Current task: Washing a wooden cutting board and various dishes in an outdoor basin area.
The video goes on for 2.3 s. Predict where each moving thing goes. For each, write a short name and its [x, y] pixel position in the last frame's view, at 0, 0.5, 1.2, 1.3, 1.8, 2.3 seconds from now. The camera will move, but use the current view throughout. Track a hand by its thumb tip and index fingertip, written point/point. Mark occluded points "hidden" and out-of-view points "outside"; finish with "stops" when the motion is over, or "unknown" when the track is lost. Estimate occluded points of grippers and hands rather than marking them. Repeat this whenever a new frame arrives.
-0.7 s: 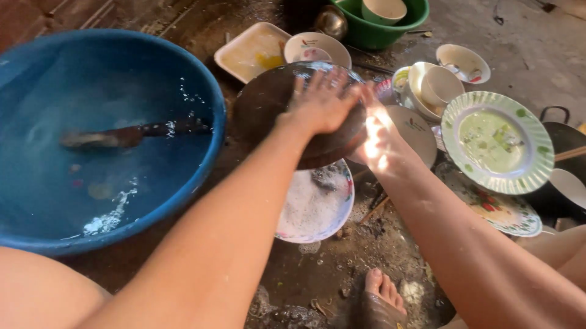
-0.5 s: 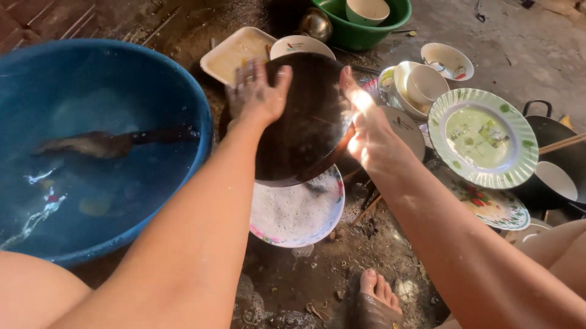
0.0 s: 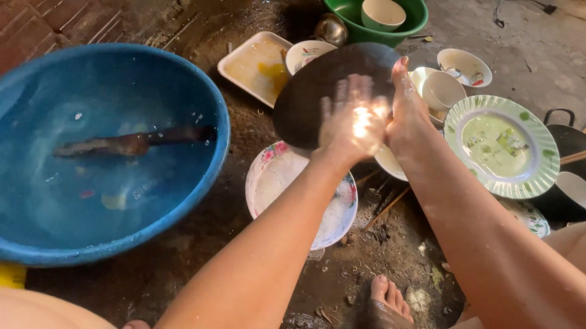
round dark wooden cutting board: [337, 99] [305, 113] [324, 72] [316, 72] [310, 119] [302, 115]
left hand: [376, 124]/[371, 98] [350, 47]/[334, 22] [261, 34]/[279, 35] [276, 31]/[279, 37] [264, 43]/[268, 55] [253, 58]/[262, 81]
right hand: [404, 59]/[391, 73] [375, 46]/[356, 72] [393, 50]/[383, 70] [359, 85]/[381, 80] [274, 64]/[278, 36] [289, 112]/[299, 94]

